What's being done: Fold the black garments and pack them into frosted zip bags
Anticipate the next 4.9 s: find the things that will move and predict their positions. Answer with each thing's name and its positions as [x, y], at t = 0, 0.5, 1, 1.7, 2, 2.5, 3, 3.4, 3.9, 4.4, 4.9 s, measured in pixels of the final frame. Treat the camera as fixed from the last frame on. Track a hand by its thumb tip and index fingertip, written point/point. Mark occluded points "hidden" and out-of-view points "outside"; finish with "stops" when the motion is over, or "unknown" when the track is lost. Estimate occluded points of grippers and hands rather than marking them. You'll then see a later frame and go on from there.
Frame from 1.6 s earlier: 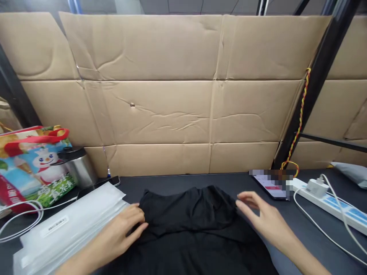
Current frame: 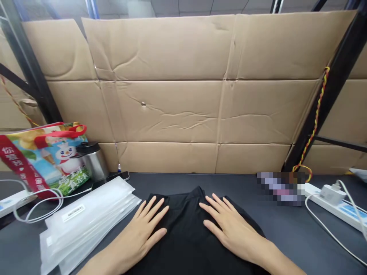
black garment: [186, 233] [197, 221] [199, 206] stops
left hand: [160, 234]/[170, 209] [177, 215]/[181, 197] [161, 188]/[166, 183] stops
right hand: [208, 223]/[200, 205] [220, 212]/[212, 197] [236, 186]/[231, 181] stops

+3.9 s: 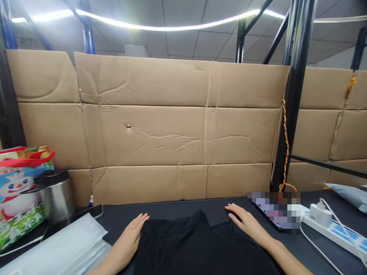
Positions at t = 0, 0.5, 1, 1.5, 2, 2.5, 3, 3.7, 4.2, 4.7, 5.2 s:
black garment: [189, 245] [189, 245] [189, 245] [189, 245] [189, 245] [189, 245] [189, 245] [182, 267] outside outside outside
left hand: [144, 229]/[151, 218] [143, 229]/[151, 218] [144, 229]/[150, 218] [144, 229]/[151, 218] [142, 229]/[151, 218] [143, 229]/[151, 219] [144, 229]/[151, 219] [148, 222]/[148, 224] [157, 248]/[165, 228] outside outside
right hand: [229, 214]/[225, 209] [230, 214]/[225, 208] [230, 214]/[225, 208] [229, 214]/[225, 209] [229, 215]/[225, 209] [230, 216]/[226, 209] [232, 218]/[227, 212] [200, 210]/[200, 213] [206, 235]/[199, 217] outside outside

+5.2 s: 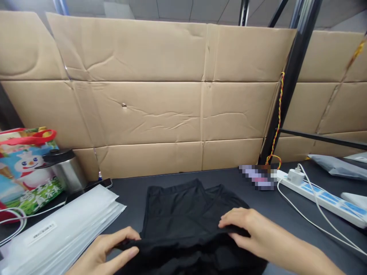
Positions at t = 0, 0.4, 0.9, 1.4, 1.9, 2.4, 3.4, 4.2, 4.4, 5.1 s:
black garment: [185, 233] [187, 195] [184, 198] [196, 196] [188, 198] [186, 198] [186, 199] [182, 197] [175, 202] [173, 195]
left hand: [134, 244]/[138, 237] [152, 179]/[154, 186] [160, 198]/[166, 185] [192, 201]/[193, 185] [222, 190]/[224, 181] [163, 185]/[167, 177] [189, 208]/[192, 187] [169, 193]/[173, 185] [153, 194]/[158, 187] [152, 198]/[157, 187]
right hand: [236, 237]/[220, 229] [217, 171]/[216, 174] [206, 189]/[201, 180] [225, 186]/[221, 182] [228, 177]/[225, 173] [225, 183]/[216, 169] [197, 192]/[199, 178] [205, 186]/[199, 170] [194, 185]/[185, 168] [166, 215]/[161, 197]

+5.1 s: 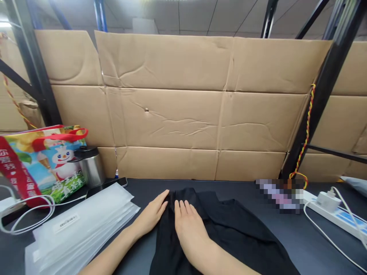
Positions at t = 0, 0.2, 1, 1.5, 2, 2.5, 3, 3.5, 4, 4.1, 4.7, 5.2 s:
black garment: [188, 202] [189, 204] [198, 205] [199, 203] [209, 191] [189, 211] [188, 219] [187, 223] [184, 226] [183, 223] [189, 215] [188, 209]
frosted zip bag: [83, 214] [83, 214] [83, 214] [88, 214] [169, 200] [181, 196] stops
left hand: [167, 202]/[170, 192] [167, 202]/[170, 192] [162, 203]/[165, 194] [101, 218]/[96, 222] [177, 213]/[182, 209] [187, 197]/[188, 204] [190, 196]/[189, 201] [189, 197]/[190, 202] [192, 200]/[194, 203] stops
right hand: [181, 222]/[175, 203] [206, 218]/[189, 209] [197, 214]/[190, 200] [196, 214]/[191, 201] [212, 193]/[206, 187] [203, 230]/[185, 214] [194, 247]/[181, 227] [196, 241]/[183, 208] [193, 224]/[183, 208] [192, 226]/[181, 211] [205, 221]/[194, 210] [200, 212]/[192, 202]

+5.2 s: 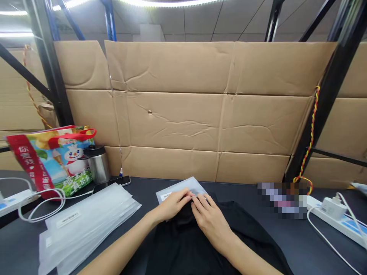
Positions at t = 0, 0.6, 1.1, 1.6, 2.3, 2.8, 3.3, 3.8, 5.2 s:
black garment: [186, 208] [186, 207] [187, 201] [188, 202] [191, 200] stops
frosted zip bag: [181, 192] [182, 193] [185, 192] [187, 197] [189, 198] stops
left hand: [191, 196]/[194, 201] [193, 194]/[194, 199] [195, 194]/[195, 201] [179, 222]/[186, 196] [174, 211]/[189, 198] [185, 223]/[196, 209] [209, 211]/[212, 199] [215, 204]/[215, 205] [190, 209]/[193, 197]
right hand: [197, 211]/[191, 201] [195, 204]/[188, 195] [197, 203]/[192, 193] [207, 207]/[201, 200] [208, 203]/[201, 194] [210, 214]/[202, 198] [220, 208]/[212, 196] [222, 203]/[213, 195] [204, 210]/[195, 196]

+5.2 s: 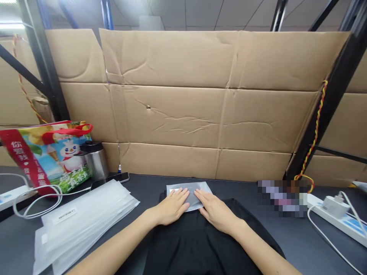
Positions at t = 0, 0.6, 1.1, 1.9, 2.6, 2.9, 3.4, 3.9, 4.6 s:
black garment: [191, 195] [233, 193] [249, 196] stops
frosted zip bag: [189, 195] [233, 192] [247, 196] stops
black garment: [195, 243] [195, 243] [195, 243] [187, 245] [187, 205] [188, 206] [188, 208] [189, 207] [177, 207]
left hand: [189, 206]/[192, 194] [178, 211]/[177, 191] [164, 219]/[170, 199] unknown
right hand: [203, 207]/[194, 193] [238, 200]/[228, 190] [232, 199]/[226, 190] [236, 260]/[224, 250] [214, 190]/[211, 183] [217, 208]/[214, 197] [236, 190]/[229, 186] [232, 194]/[230, 181] [192, 210]/[173, 200]

